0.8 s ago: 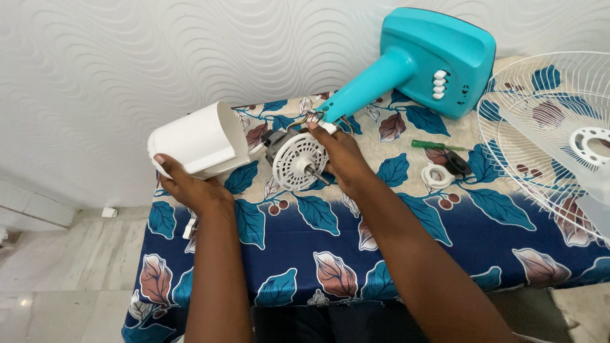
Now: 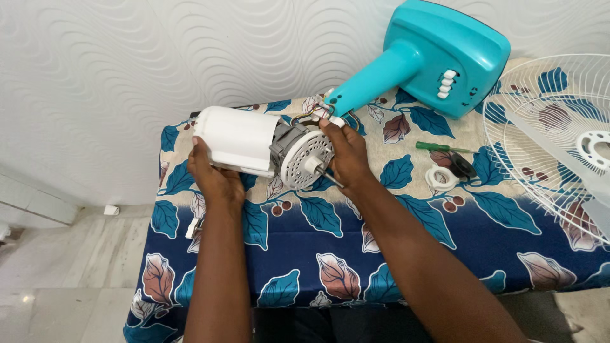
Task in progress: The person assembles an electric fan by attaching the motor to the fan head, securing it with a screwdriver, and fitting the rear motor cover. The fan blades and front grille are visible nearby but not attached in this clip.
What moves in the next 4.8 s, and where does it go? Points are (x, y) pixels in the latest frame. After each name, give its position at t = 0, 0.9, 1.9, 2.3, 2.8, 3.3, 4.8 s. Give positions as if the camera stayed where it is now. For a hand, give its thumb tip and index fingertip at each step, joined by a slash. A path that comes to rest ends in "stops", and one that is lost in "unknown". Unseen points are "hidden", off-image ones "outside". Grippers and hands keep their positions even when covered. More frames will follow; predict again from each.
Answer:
white plastic rear motor cover: (236, 140) (225, 134) (252, 136) (250, 134) (224, 132) (249, 128) (269, 143)
left hand: (192, 139)/(206, 135) (173, 148)/(199, 135) (213, 144)/(239, 128) (207, 140)/(231, 126) (181, 146)/(205, 133) (198, 140)/(221, 138) (225, 136)/(256, 145)

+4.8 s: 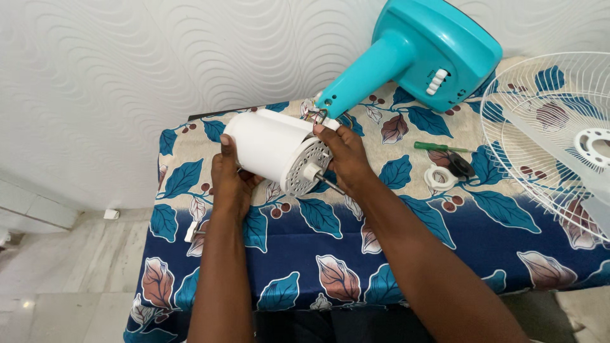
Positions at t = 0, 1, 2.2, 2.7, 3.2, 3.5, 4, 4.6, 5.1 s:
teal fan stand with white buttons: (419, 56) (417, 53) (412, 51) (410, 50) (405, 48) (405, 48) (405, 49) (409, 63) (406, 62)
left hand: (221, 139)/(253, 147) (214, 139)/(244, 138) (219, 138)/(238, 139) (248, 137)/(233, 135) (250, 137)/(238, 136) (252, 138)/(240, 139) (249, 138)/(236, 138) (252, 139)/(236, 134) (256, 140)/(233, 122)
right hand: (321, 128)/(315, 130) (319, 135)/(311, 133) (323, 124)/(310, 122) (326, 122)/(315, 119) (328, 124)/(317, 118) (328, 123)/(315, 118) (323, 124)/(315, 125) (325, 128)/(324, 141) (328, 134)/(323, 145)

